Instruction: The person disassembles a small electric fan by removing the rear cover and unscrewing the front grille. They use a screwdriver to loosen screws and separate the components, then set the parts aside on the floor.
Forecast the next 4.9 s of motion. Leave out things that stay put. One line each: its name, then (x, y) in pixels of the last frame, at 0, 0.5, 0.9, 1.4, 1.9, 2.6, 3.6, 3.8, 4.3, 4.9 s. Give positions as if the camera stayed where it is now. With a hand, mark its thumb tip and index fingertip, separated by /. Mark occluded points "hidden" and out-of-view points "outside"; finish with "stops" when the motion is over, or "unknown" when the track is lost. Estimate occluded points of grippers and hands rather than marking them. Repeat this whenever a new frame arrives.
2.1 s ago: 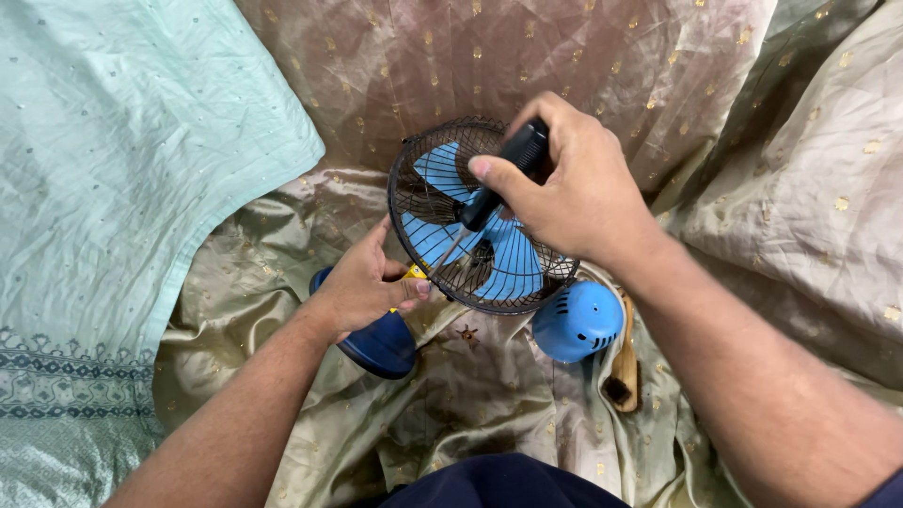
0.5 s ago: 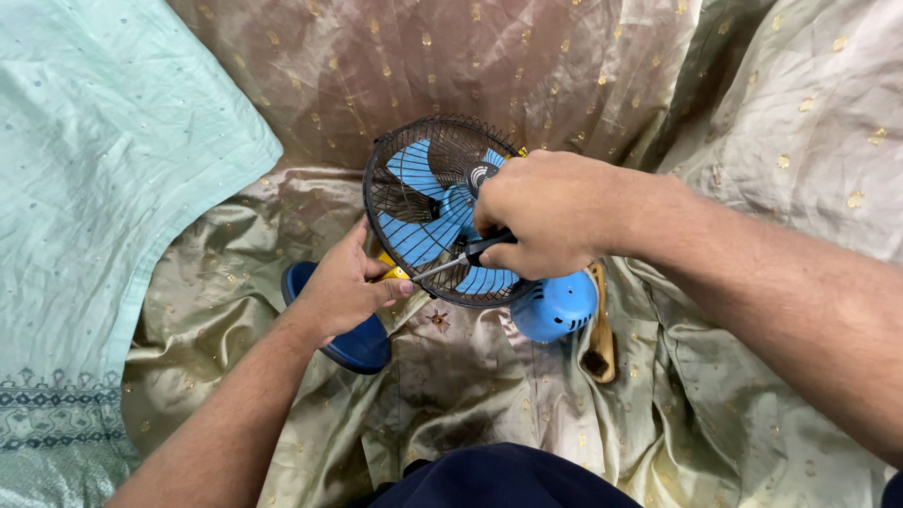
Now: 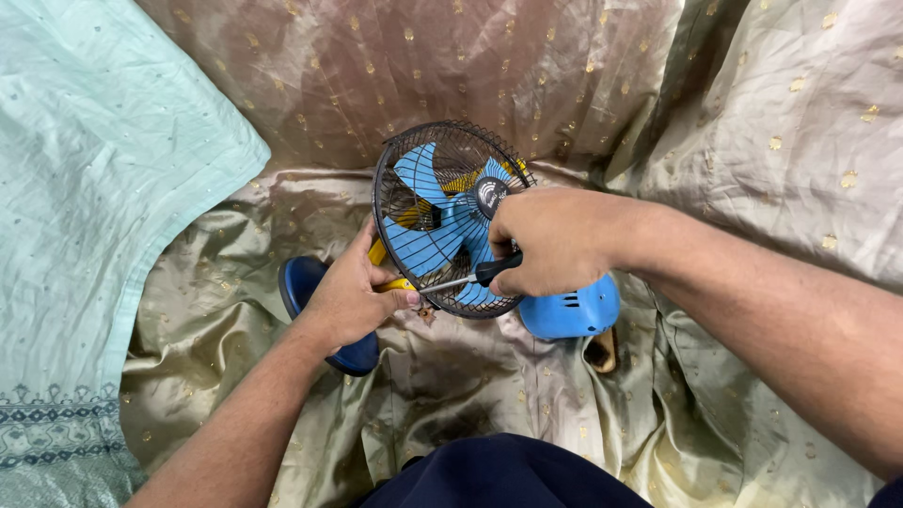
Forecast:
small fan with blue blades and yellow bracket: (446, 222) (443, 214) (432, 212) (435, 225) (423, 211) (391, 201) (357, 245) (359, 246) (354, 249) (350, 253)
black-handled screwdriver: (483, 275) (487, 280) (586, 246) (547, 230) stops
blue plastic motor cover: (570, 309) (570, 309) (570, 309) (570, 309) (570, 309) (570, 309) (570, 309) (570, 309) (570, 309) (540, 307)
left hand: (412, 299)/(386, 211) (403, 289)/(379, 207) (369, 254)/(358, 214) (376, 246)/(373, 230) (361, 255)/(350, 225) (292, 253)/(344, 231) (343, 206)/(306, 141) (338, 204)/(312, 144) (276, 158)/(292, 128) (323, 192)/(301, 157)
right hand: (498, 293)/(517, 273) (496, 294)/(532, 296) (577, 268)/(580, 269) (524, 231)/(545, 236) (495, 238)/(508, 220) (415, 282)/(495, 205) (373, 348)/(416, 264) (378, 345)/(413, 262) (404, 334)/(417, 279) (530, 263)/(554, 258)

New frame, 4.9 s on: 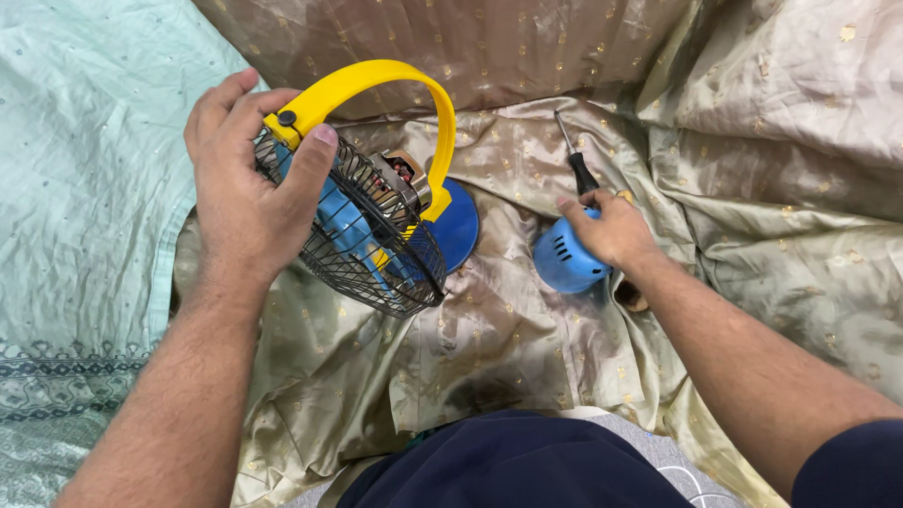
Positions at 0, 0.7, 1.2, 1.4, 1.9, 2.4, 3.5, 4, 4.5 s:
small fan with blue blades and yellow bracket: (361, 206) (356, 220) (367, 227) (370, 225) (377, 208) (368, 214) (349, 178) hidden hidden
blue plastic motor cover: (571, 253) (478, 194) (419, 203) (419, 199) (408, 168) (396, 170) (378, 141) hidden hidden
small bunch of rusty screws: (447, 270) (447, 270) (447, 270) (447, 270) (447, 270) (447, 270) (447, 270) (461, 305) (471, 320)
left hand: (324, 140)/(297, 103) (318, 169)/(301, 115) (336, 168)/(318, 130) (335, 160)/(313, 123) (333, 150)/(297, 121) (334, 154)/(305, 126) (289, 48)/(278, 60) unknown
right hand: (561, 205)/(588, 198) (520, 158)/(506, 157) (455, 164)/(438, 177) (449, 171)/(437, 171) (453, 201)/(456, 201) (455, 209)/(457, 196) (437, 368)/(435, 299) (427, 344)/(431, 309) (438, 337)/(431, 289)

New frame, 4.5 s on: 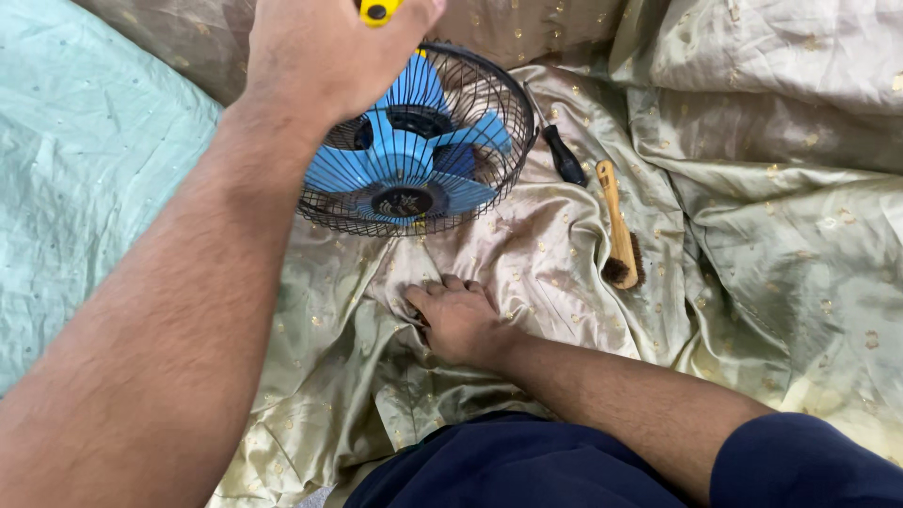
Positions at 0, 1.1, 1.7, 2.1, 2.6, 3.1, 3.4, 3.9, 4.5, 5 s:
small fan with blue blades and yellow bracket: hidden (394, 144) (394, 144) (388, 131) (403, 156) (430, 160) (430, 144) (435, 144) (430, 150) (424, 152)
blue plastic motor cover: hidden (419, 98) (419, 98) (406, 81) (411, 103) (449, 111) (447, 89) (452, 92) (446, 100) (444, 102)
small bunch of rusty screws: (419, 319) (532, 276) hidden hidden hidden hidden hidden hidden hidden hidden
right hand: (417, 333)/(405, 285) (528, 257)/(531, 255) (543, 154)/(546, 123) (467, 177)/(486, 103) (486, 174)/(497, 108) (497, 190)/(527, 133) (500, 161)/(529, 95) (504, 163)/(551, 108) (507, 180)/(554, 130) (510, 209)/(560, 158)

